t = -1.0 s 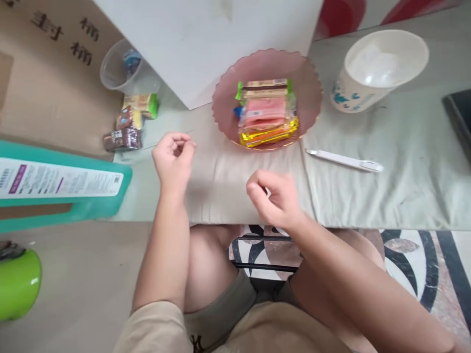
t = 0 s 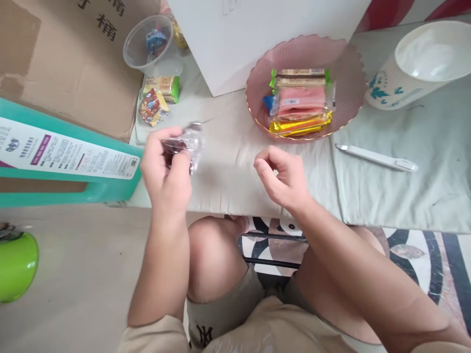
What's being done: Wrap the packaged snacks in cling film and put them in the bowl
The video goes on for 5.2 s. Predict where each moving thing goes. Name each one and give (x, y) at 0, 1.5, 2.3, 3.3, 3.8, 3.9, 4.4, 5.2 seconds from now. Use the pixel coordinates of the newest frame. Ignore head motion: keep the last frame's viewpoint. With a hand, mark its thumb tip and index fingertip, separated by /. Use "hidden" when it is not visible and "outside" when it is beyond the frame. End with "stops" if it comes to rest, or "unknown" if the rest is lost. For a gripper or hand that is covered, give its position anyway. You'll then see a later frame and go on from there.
brown chocolate snack bars: (183, 148) (298, 164) (301, 158) (270, 158) (288, 175) (291, 178) (294, 181) (312, 173)
clear cling film sheet: (185, 147) (291, 163) (294, 158) (268, 154) (284, 171) (287, 174) (286, 180) (295, 171)
white utility knife: (378, 158) (376, 153) (316, 184) (312, 197) (350, 168) (356, 165) (391, 154) (391, 154)
left hand: (189, 152)/(183, 132) (296, 175)/(271, 147) (300, 173)/(282, 150) (264, 154)/(245, 144) unknown
right hand: (256, 161)/(261, 173) (361, 157)/(364, 148) (302, 184)/(299, 198) (293, 200)/(301, 212) (338, 170)/(332, 159) (346, 165)/(342, 153) (308, 194)/(294, 171) (342, 182)/(338, 167)

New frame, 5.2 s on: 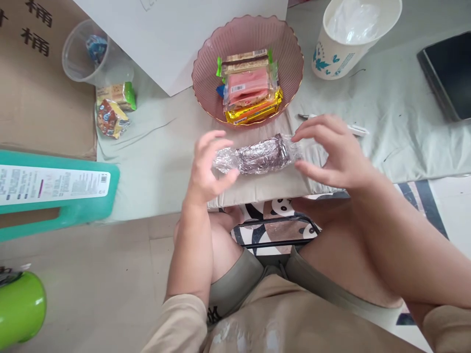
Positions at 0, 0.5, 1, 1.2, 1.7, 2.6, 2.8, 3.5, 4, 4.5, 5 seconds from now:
brown chocolate snack bars: (263, 156) (257, 153) (257, 153) (257, 153) (257, 153) (257, 153) (258, 160) (255, 159) (262, 158) (268, 163) (276, 102)
clear cling film sheet: (256, 157) (252, 154) (246, 146) (255, 146) (254, 157) (271, 172) (263, 176) stops
left hand: (229, 163)/(223, 148) (206, 144)/(215, 150) (176, 131)/(174, 135) (228, 157)/(221, 149) (221, 170)/(215, 179) (269, 176)/(274, 168) (243, 158)/(241, 140) (213, 165)/(223, 143) (214, 163)/(223, 143) (212, 162)/(222, 143) (212, 159)/(221, 141)
right hand: (294, 159)/(290, 146) (302, 132)/(297, 134) (317, 117)/(306, 108) (284, 150)/(273, 134) (291, 164)/(292, 166) (275, 159)/(262, 148) (265, 168)/(254, 138) (263, 170)/(253, 148) (270, 167)/(260, 148) (278, 168)/(264, 152) (280, 118)/(269, 87)

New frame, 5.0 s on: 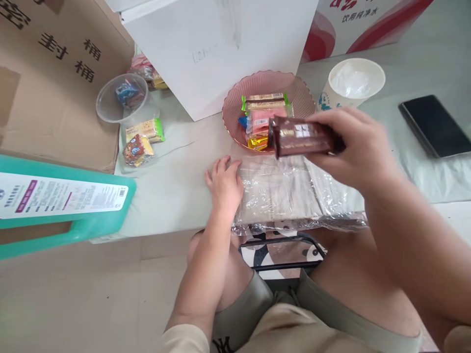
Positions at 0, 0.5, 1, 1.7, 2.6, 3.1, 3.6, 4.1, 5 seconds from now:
brown chocolate snack bars: (303, 137) (238, 111) (240, 108) (237, 111) stops
clear cling film sheet: (291, 193) (291, 193) (291, 193) (291, 193) (291, 193) (279, 191) (296, 185) (288, 183) (281, 197)
left hand: (232, 178)/(239, 162) (232, 178)/(241, 164) (232, 177)/(241, 164) (232, 176)/(241, 163) (223, 178)/(226, 170) (283, 252)/(288, 220) (247, 206)/(255, 207) (236, 175)/(230, 175) (238, 170)/(233, 178)
right hand: (304, 149)/(298, 126) (253, 95)/(228, 94) (250, 96)/(232, 89) (222, 98)/(216, 77) (325, 226)/(310, 212) (328, 216)/(322, 219) (361, 192)/(365, 194) (361, 181)/(345, 195) (318, 199)/(315, 190)

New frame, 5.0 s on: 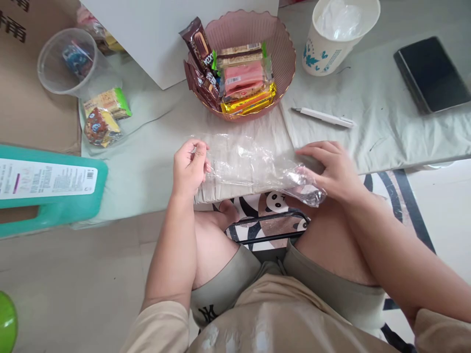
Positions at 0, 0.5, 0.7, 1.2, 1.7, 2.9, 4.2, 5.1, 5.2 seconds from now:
clear cling film sheet: (258, 168) (268, 171) (273, 174) (277, 175) (278, 176) (272, 173) (264, 177) stops
left hand: (207, 139)/(207, 151) (219, 143)/(215, 156) (221, 144)/(217, 156) (222, 146)/(217, 157) stops
right hand: (296, 167)/(296, 159) (295, 169)/(308, 172) (293, 161)/(303, 160) (288, 175)/(269, 155) (287, 174)/(275, 167) (290, 163)/(293, 162) (283, 181)/(306, 179) (286, 161)/(287, 167) (288, 160)/(288, 165)

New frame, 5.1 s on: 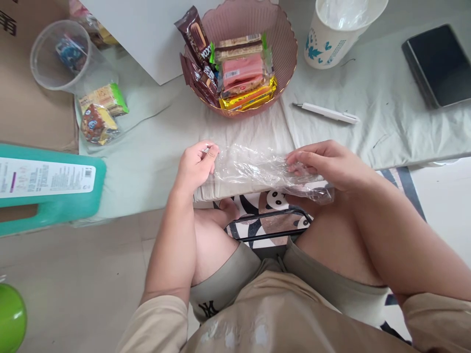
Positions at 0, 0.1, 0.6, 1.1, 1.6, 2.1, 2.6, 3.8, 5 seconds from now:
clear cling film sheet: (263, 172) (263, 172) (268, 169) (267, 164) (257, 166) (249, 159) (251, 152) (252, 169) (254, 168)
left hand: (219, 146)/(218, 156) (219, 146)/(218, 156) (219, 146)/(218, 156) (215, 145)/(214, 154) (192, 132)/(194, 146) (178, 133)/(184, 144) (177, 131)/(186, 145) (201, 146)/(202, 154) (214, 143)/(215, 147)
right hand: (286, 159)/(287, 165) (288, 158)/(288, 162) (305, 143)/(301, 139) (320, 123)/(321, 112) (330, 126)/(304, 137) (297, 166)/(302, 140) (300, 157)/(304, 167) (304, 155)/(301, 139) (299, 160)/(292, 154)

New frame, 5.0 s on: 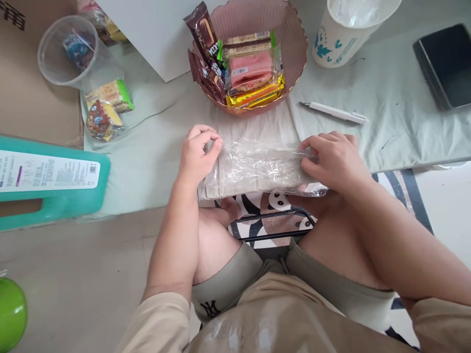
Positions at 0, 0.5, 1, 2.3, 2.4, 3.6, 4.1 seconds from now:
clear cling film sheet: (259, 167) (268, 186) (251, 162) (262, 164) (262, 164) (261, 134) (254, 141)
left hand: (220, 141)/(220, 145) (225, 137)/(217, 146) (172, 110)/(221, 123) (237, 135)/(232, 132) (233, 133)/(229, 130) (248, 146)/(250, 132) (239, 138)/(242, 137)
right hand: (305, 160)/(298, 154) (295, 158)/(294, 134) (263, 155)/(258, 155) (273, 129)/(279, 141) (276, 130)/(280, 141) (277, 130)/(283, 97) (261, 146)/(270, 144)

